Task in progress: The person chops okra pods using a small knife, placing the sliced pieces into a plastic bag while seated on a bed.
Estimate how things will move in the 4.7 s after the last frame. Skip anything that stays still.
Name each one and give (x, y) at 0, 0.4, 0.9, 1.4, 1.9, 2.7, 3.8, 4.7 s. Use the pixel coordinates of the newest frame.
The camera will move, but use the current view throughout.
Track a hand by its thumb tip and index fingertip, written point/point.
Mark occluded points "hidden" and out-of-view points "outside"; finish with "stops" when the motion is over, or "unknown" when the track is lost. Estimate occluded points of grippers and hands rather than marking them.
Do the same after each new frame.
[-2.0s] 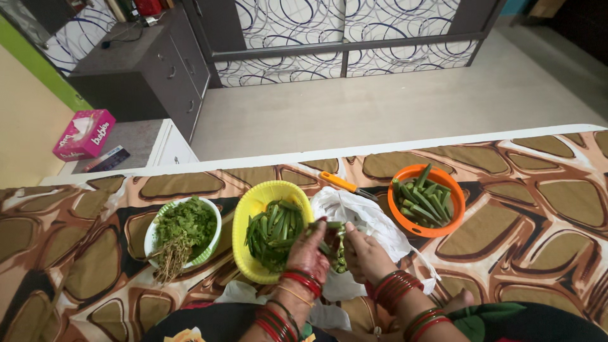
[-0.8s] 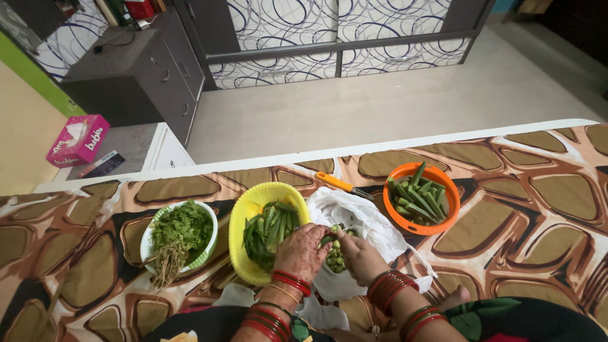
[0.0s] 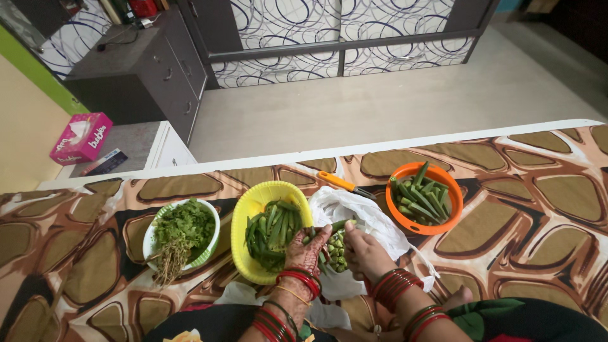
small red-handled knife: (350, 239) (356, 227) (362, 231) (360, 230) (357, 228) (351, 226) (351, 238) (359, 237)
green okra pod: (333, 228) (329, 224) (349, 211) hidden hidden hidden hidden hidden
green okra pod: hidden hidden hidden hidden hidden (285, 220) (339, 230) (281, 223)
left hand: (326, 229)/(322, 232) (316, 225)/(318, 227) (338, 215)/(340, 218) (405, 162)/(411, 169) (298, 188)/(298, 180) (294, 225)/(287, 212) (329, 234)/(326, 228) (292, 230)/(286, 219)
right hand: (350, 225)/(350, 246) (352, 229)/(363, 245) (357, 244)/(368, 239) (364, 248)/(367, 237) (355, 238)/(362, 234) (351, 232)/(358, 235) (347, 231)/(349, 252) (360, 225)/(357, 248)

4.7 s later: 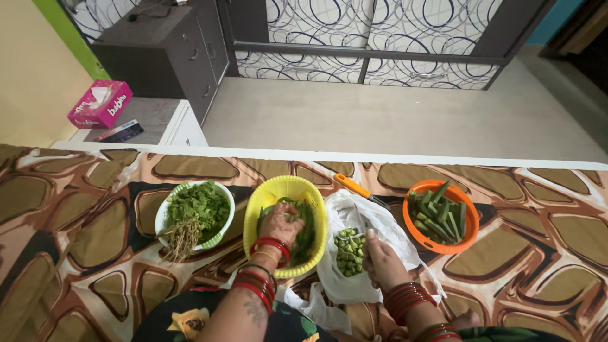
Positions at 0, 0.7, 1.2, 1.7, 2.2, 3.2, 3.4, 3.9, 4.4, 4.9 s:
small red-handled knife: (369, 243) (366, 246) (361, 248) (360, 252) (361, 248) (365, 247) (364, 248) (363, 246) stops
green okra pod: hidden (293, 217) (342, 238) (335, 232) (336, 234) (308, 229) (314, 222) hidden hidden hidden
left hand: (301, 226)/(297, 214) (294, 237)/(285, 220) (336, 249)/(338, 235) (336, 232)/(332, 230) (343, 232)/(345, 237) (306, 244)/(295, 229) (314, 231)/(306, 217) (333, 248)/(334, 233) (341, 233)/(340, 237) (344, 233)/(342, 233)
right hand: (371, 231)/(365, 255) (365, 236)/(363, 259) (360, 235)/(358, 256) (361, 236)/(361, 256) (363, 233)/(360, 258) (369, 232)/(364, 255) (366, 232)/(362, 255) (362, 233)/(359, 255) (355, 238)/(349, 249) (362, 230)/(360, 255)

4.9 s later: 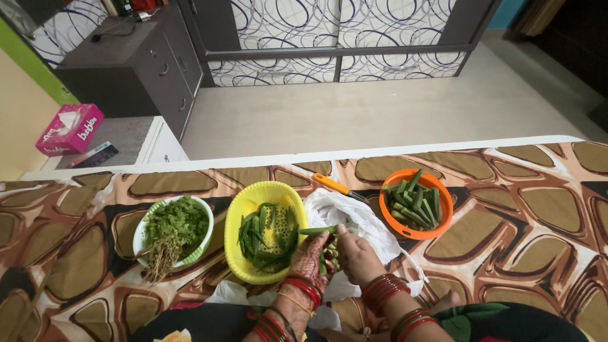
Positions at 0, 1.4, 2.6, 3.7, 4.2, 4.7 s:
small red-handled knife: (342, 241) (442, 194) (340, 261) (344, 253) (343, 261) (362, 234)
green okra pod: (318, 231) (405, 205) hidden hidden hidden hidden
left hand: (325, 232)/(323, 232) (400, 178)/(410, 182) (324, 259)/(318, 253) (327, 251)/(318, 242) (329, 248)/(314, 237) (324, 271)/(318, 264)
right hand: (342, 227)/(343, 252) (437, 204)/(444, 201) (340, 275)/(344, 265) (351, 267)/(354, 260) (347, 278)/(351, 266) (355, 251)/(366, 241)

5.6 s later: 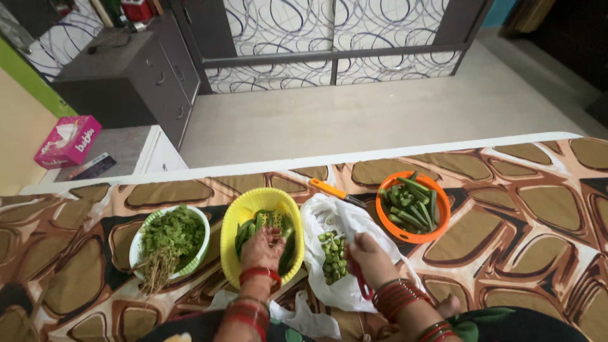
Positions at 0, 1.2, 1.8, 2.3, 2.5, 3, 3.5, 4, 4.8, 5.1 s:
small red-handled knife: (351, 251) (335, 249) (347, 246) (346, 250) (346, 251) (350, 251) (347, 248) (338, 248) (337, 248) (346, 242)
green okra pod: hidden (315, 241) (318, 243) (375, 192) hidden hidden hidden hidden hidden hidden
green okra pod: hidden hidden hidden hidden hidden hidden (276, 227) (321, 247) (319, 243) (281, 227)
left hand: (284, 241)/(278, 235) (315, 244)/(311, 232) (322, 244)/(320, 236) (377, 198)/(366, 192) (309, 195)/(306, 192) (282, 227)/(271, 226) (285, 243)/(281, 235) (323, 254)/(321, 239) (327, 247)/(317, 238) (275, 222)/(277, 220)
right hand: (349, 241)/(345, 244) (332, 244)/(329, 259) (343, 237)/(349, 254) (353, 265)/(357, 265) (345, 259)/(355, 255) (344, 258)/(355, 256) (339, 252)/(351, 253) (335, 241)/(338, 262) (335, 240)/(335, 259) (348, 232)/(344, 253)

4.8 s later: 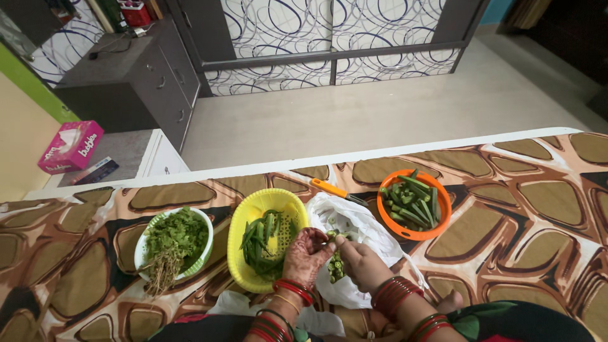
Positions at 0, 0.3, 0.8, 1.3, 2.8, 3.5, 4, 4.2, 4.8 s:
small red-handled knife: (344, 247) (353, 241) (351, 242) (346, 245) (353, 248) (447, 210) (431, 203) (396, 213) (361, 238)
green okra pod: (325, 241) (287, 226) hidden hidden (322, 260) hidden hidden hidden hidden
green okra pod: hidden hidden hidden (311, 238) (324, 240) (388, 202) hidden hidden hidden
left hand: (333, 246)/(324, 237) (281, 221)/(283, 219) (291, 241)/(281, 231) (313, 247)/(312, 234) (315, 234)/(322, 236) (377, 181)/(389, 183) (372, 177)/(377, 183) (330, 207)/(329, 204) (259, 239)/(257, 233)
right hand: (342, 238)/(341, 258) (354, 231)/(350, 252) (371, 230)/(351, 245) (343, 237)/(339, 253) (354, 228)/(349, 257) (437, 216)/(447, 210) (426, 217)/(430, 209) (402, 225)/(401, 219) (365, 246)/(364, 241)

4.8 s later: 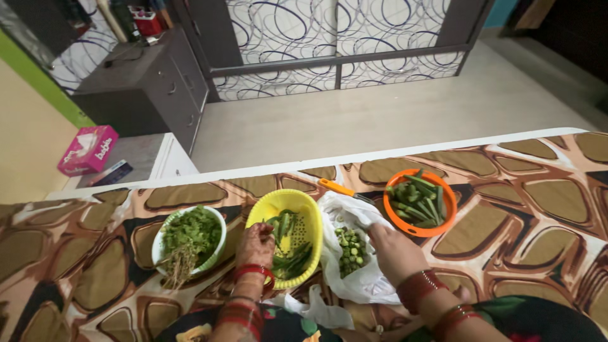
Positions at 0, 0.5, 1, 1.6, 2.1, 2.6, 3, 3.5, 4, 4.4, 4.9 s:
small red-handled knife: (371, 234) (366, 246) (365, 238) (351, 242) (352, 244) (354, 244) (363, 242) (366, 244) (358, 244) stops
green okra pod: hidden hidden hidden (336, 248) (333, 241) (328, 239) (274, 218) hidden hidden hidden hidden
green okra pod: hidden hidden hidden hidden hidden hidden hidden (291, 230) (341, 240) (330, 240) (336, 235)
left hand: (271, 236)/(269, 230) (277, 247)/(268, 232) (293, 250)/(287, 238) (336, 258)/(336, 241) (335, 249)/(331, 240) (332, 241)/(333, 237) (290, 214)/(286, 214) (298, 233)/(286, 223) (340, 248)/(342, 233) (341, 241)/(339, 227) (338, 233)/(339, 233)
right hand: (375, 242)/(373, 237) (368, 254)/(369, 246) (368, 243)/(370, 238) (347, 239)/(346, 253) (351, 235)/(355, 260) (355, 232)/(361, 255) (362, 227)/(361, 251) (365, 228)/(363, 251) (353, 234)/(356, 253) (356, 230)/(360, 254) (359, 228)/(364, 250)

